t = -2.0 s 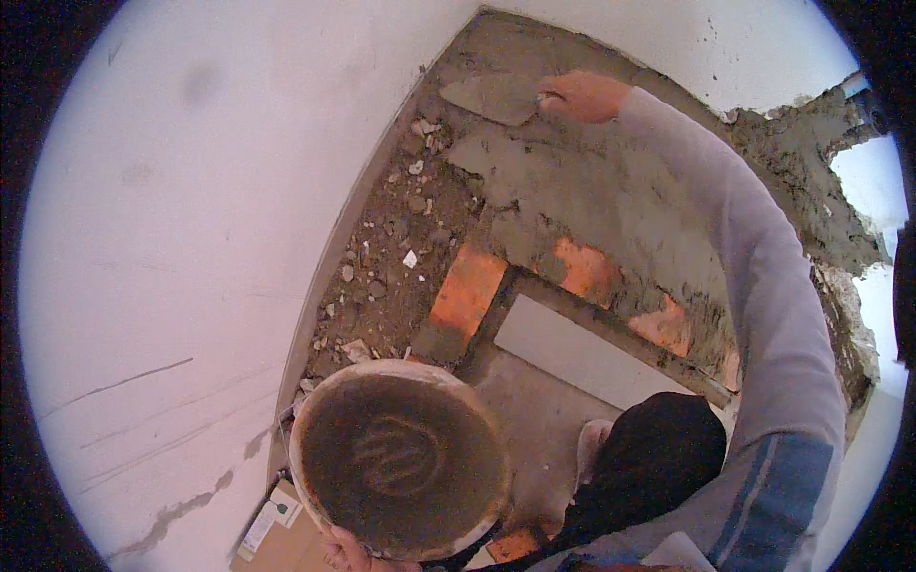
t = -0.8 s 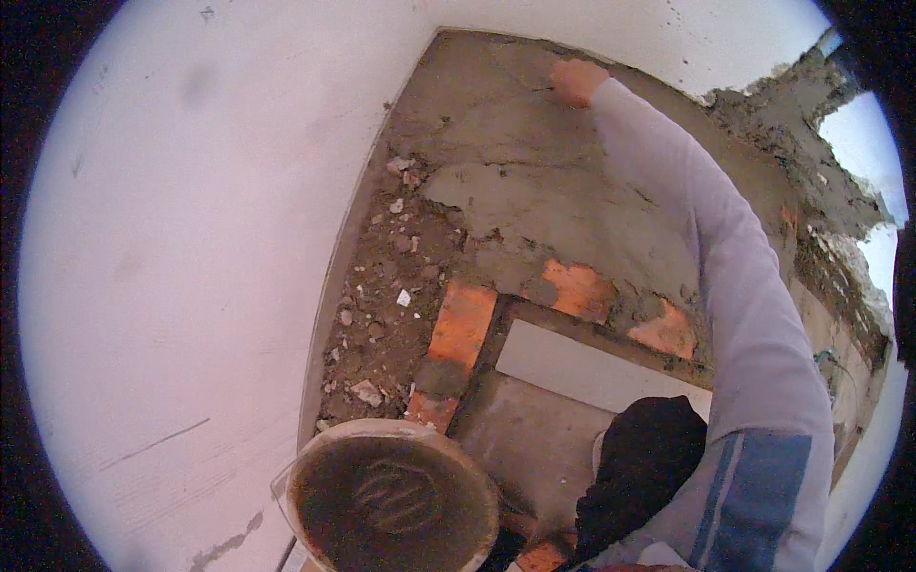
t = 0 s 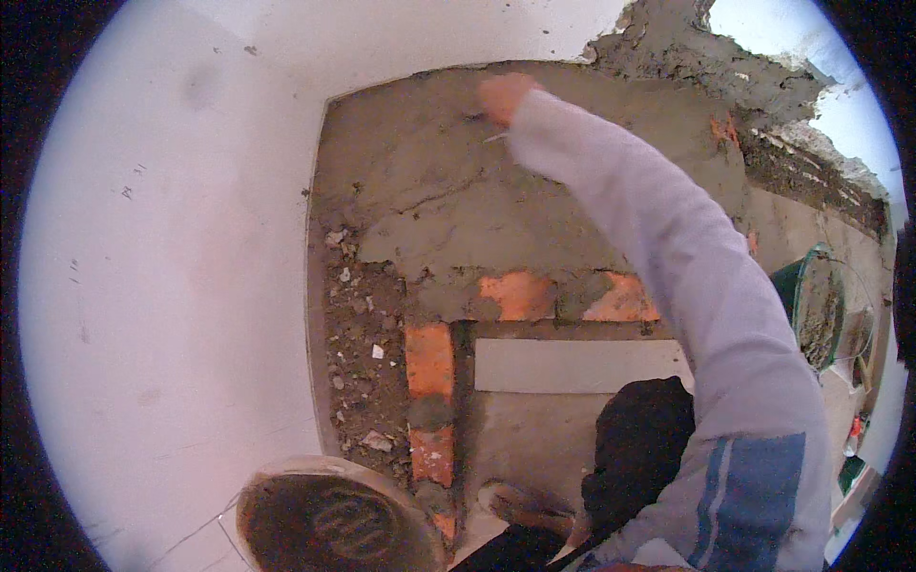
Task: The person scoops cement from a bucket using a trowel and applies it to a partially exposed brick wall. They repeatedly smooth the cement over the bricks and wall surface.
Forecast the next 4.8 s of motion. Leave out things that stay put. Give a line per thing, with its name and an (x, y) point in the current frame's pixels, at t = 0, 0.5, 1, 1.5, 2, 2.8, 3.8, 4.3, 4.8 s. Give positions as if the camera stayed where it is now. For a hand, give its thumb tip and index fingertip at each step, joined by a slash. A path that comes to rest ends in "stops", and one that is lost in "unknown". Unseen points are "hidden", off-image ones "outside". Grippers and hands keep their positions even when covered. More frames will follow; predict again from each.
metal trowel with wooden handle: (461, 103) (619, 109) (539, 155) (691, 126) (671, 213) (400, 519) (345, 510) (361, 517) (366, 501)
cement-stained orange bucket: (341, 523) (299, 510) (298, 514) (304, 498) (312, 460) outside outside outside outside
left hand: outside/(309, 564) outside outside/(252, 567) outside/(246, 539) (257, 515)/(239, 487) (253, 529)/(261, 527) outside (251, 562)/(259, 564) (280, 564)/(289, 568)
right hand: (499, 109)/(503, 107) (639, 134)/(638, 127) (582, 172)/(573, 160) (704, 160)/(699, 141) (715, 259)/(710, 232) (476, 502)/(441, 488) (440, 490)/(376, 494) (438, 497)/(377, 497) (452, 502)/(434, 486)

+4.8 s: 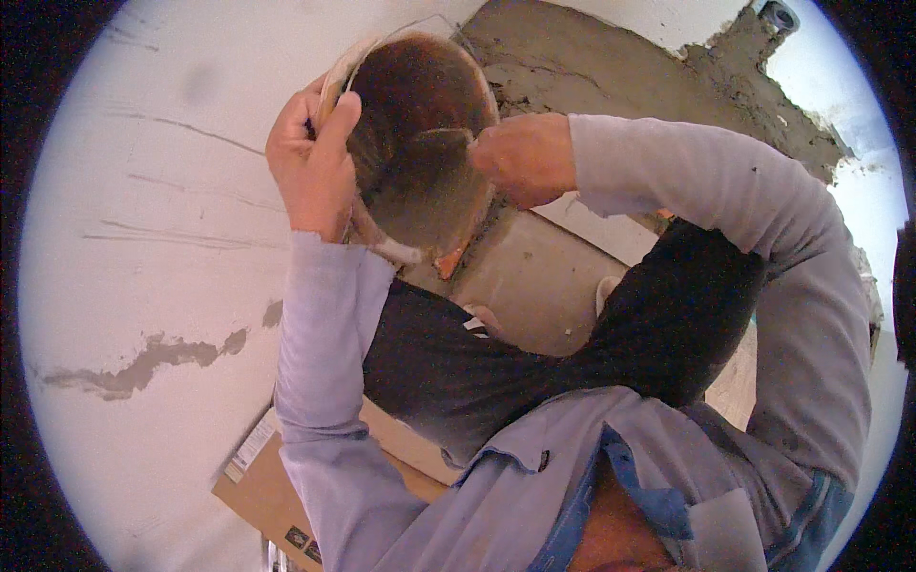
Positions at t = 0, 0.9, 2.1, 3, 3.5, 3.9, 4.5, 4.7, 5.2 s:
metal trowel with wooden handle: (437, 146) (644, 106) (847, 350) (746, 541) (847, 379) (858, 343) (860, 313) (847, 301) (834, 265)
cement-stained orange bucket: (408, 146) (391, 135) (772, 288) (706, 471) stops
long pale tile strip: (601, 229) (601, 229) (601, 229) (640, 253) (618, 240) (673, 176) (702, 207) (711, 200) (712, 195)
left hand: (350, 97)/(338, 121) (317, 104)/(318, 111) (765, 217)/(767, 224) (623, 279)/(650, 234) (587, 241)/(608, 210) (633, 192)/(646, 142) (716, 225)/(716, 181) (713, 250)/(711, 206) (611, 451)/(589, 423)
right hand: (513, 177)/(505, 160) (665, 154)/(673, 154) (806, 394)/(811, 363) (724, 552)/(721, 555) (814, 393)/(819, 388) (829, 347)/(833, 343) (827, 345)/(830, 342) (821, 334)/(826, 325) (822, 312)/(820, 317)

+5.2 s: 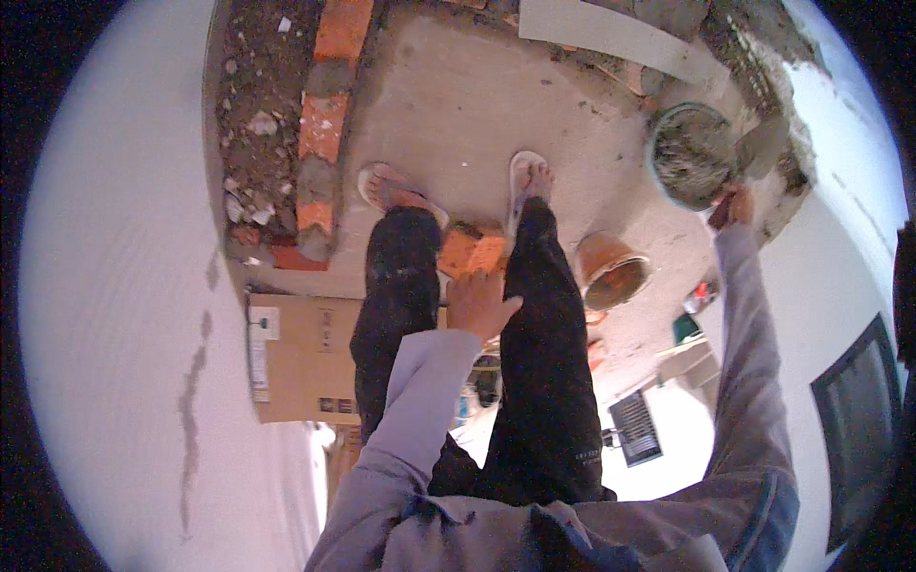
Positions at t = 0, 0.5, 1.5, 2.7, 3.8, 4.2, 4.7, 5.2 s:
metal trowel with wooden handle: (759, 152) (707, 148) (387, 117) (379, 337) (371, 181) (398, 253) (404, 253) (430, 259)
green bucket of cement: (693, 154) (582, 148) (434, 145) (433, 295) (415, 272) stops
left hand: (515, 304)/(495, 278) (522, 326)/(521, 314) (629, 201)/(608, 186) (665, 316)/(661, 304) (821, 330)/(801, 276) (783, 374)/(770, 347) (487, 327)/(462, 355) (447, 323)/(428, 348)
right hand: (733, 182)/(729, 185) (683, 187)/(688, 186) (449, 137)/(442, 136) (426, 328)/(424, 320) (419, 131)/(378, 122) (445, 223)/(417, 216) (442, 235)/(429, 231) (455, 245)/(438, 244)

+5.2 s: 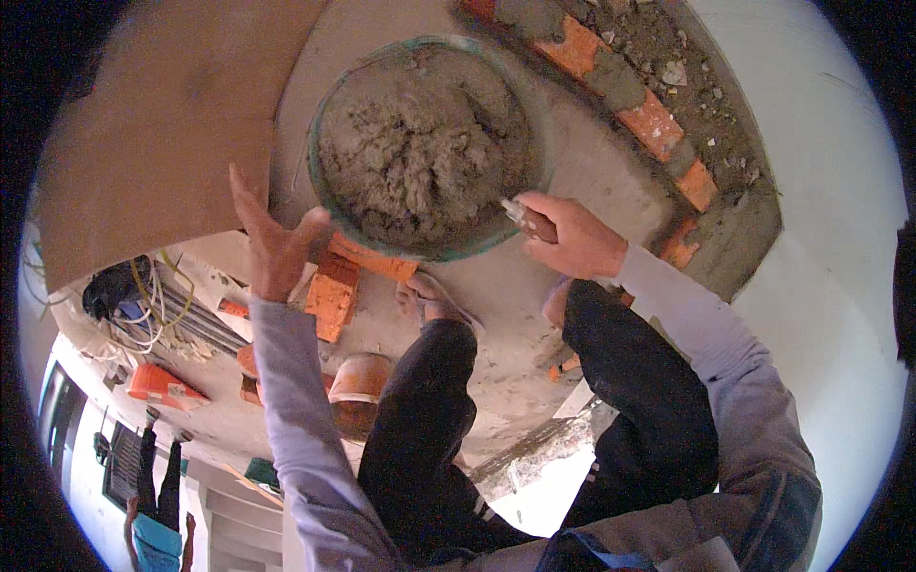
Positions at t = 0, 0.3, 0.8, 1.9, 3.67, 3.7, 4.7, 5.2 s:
metal trowel with wooden handle: (479, 189) (487, 186) (611, 63) (415, 71) (548, 198) (547, 195) (642, 36) (588, 152)
green bucket of cement: (426, 149) (426, 149) (426, 149) (441, 144) (478, 164) (475, 162) (467, 158) (475, 166)
left hand: (322, 210)/(236, 170) (215, 145)/(234, 126) (223, 58)/(259, 57) (279, 177)/(332, 157) (384, 231)/(382, 206) (382, 231)/(379, 205) (365, 236)/(360, 201) (399, 249)/(401, 203)
right hand: (532, 240)/(522, 212) (551, 250)/(532, 213) (677, 184)/(666, 149) (588, 80)/(541, 51) (625, 265)/(610, 227) (630, 265)/(615, 226) (677, 83)/(677, 93) (674, 234)/(677, 204)

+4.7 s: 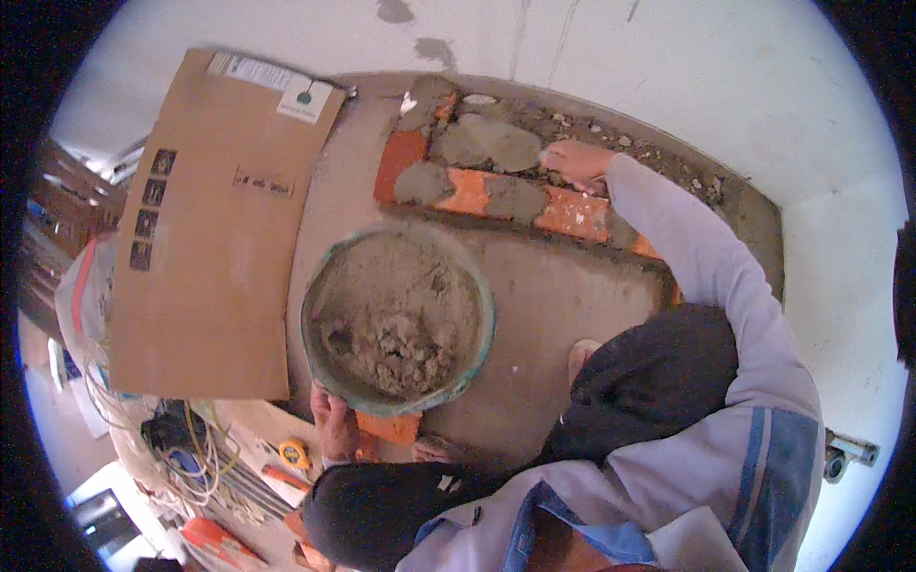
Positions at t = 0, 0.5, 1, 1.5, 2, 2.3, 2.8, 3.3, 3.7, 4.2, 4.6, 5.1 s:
metal trowel with wooden handle: (498, 146) (469, 268) (462, 355) (439, 339) (479, 230) (515, 118) (543, 132) (536, 122) (500, 117) (597, 118) (594, 123) (413, 254)
green bucket of cement: (398, 317) (388, 339) (399, 334) (392, 333) (397, 323) (402, 317) (403, 318) (407, 316) (406, 319) (403, 323) (392, 340) (386, 347)
left hand: (335, 392)/(333, 369) (356, 396)/(358, 365) (387, 402)/(388, 372) (374, 397)/(376, 369) (359, 400)/(360, 385) (351, 405)/(351, 386) (347, 412)/(343, 389) (347, 411)/(343, 392) (348, 412)/(341, 385) (345, 411)/(334, 386) (353, 404)/(340, 371) (370, 404)/(353, 366)
right hand: (546, 161)/(559, 168) (578, 288)/(566, 260) (525, 376)/(512, 358) (540, 367)/(520, 345) (591, 287)/(573, 267) (577, 148)/(568, 128) (582, 156)/(587, 166) (565, 146)/(571, 142) (541, 140)/(548, 141) (636, 179)/(641, 160) (656, 181)/(640, 147) (506, 251)/(485, 241)

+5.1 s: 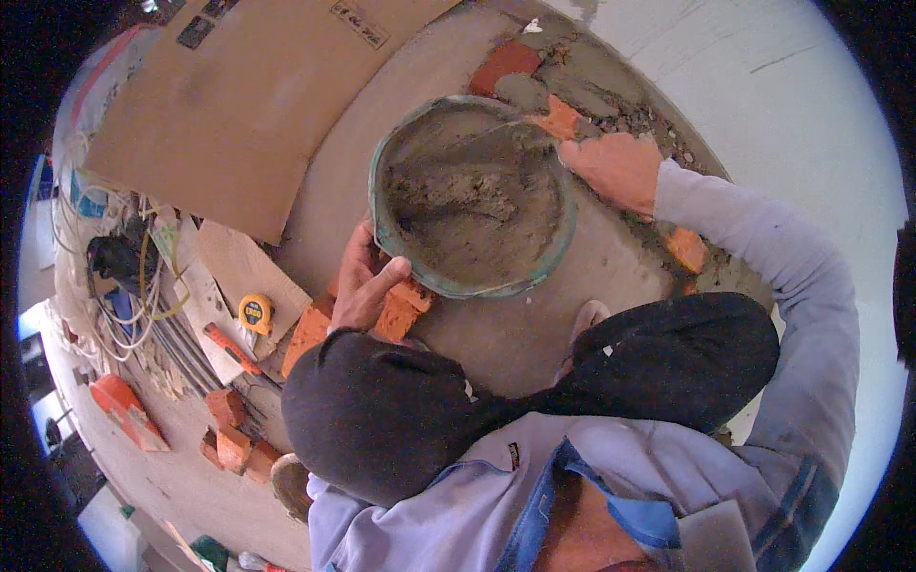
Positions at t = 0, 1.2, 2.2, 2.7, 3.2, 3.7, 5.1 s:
metal trowel with wooden handle: (508, 137) (494, 240) (621, 95) (560, 87) (610, 96) (586, 89) (666, 148)
green bucket of cement: (472, 197) (456, 185) (504, 182) stops
left hand: (411, 262)/(397, 218) (403, 265)/(387, 225) (322, 273)/(308, 242) (486, 425)/(434, 341) (459, 367)/(439, 294) (466, 358)/(453, 285) (272, 232)/(277, 217)
right hand: (597, 173)/(583, 156) (592, 257)/(586, 240) (641, 140)/(643, 146) (583, 132)/(589, 148) (635, 134)/(642, 136) (621, 136)/(623, 137) (681, 183)/(684, 188)

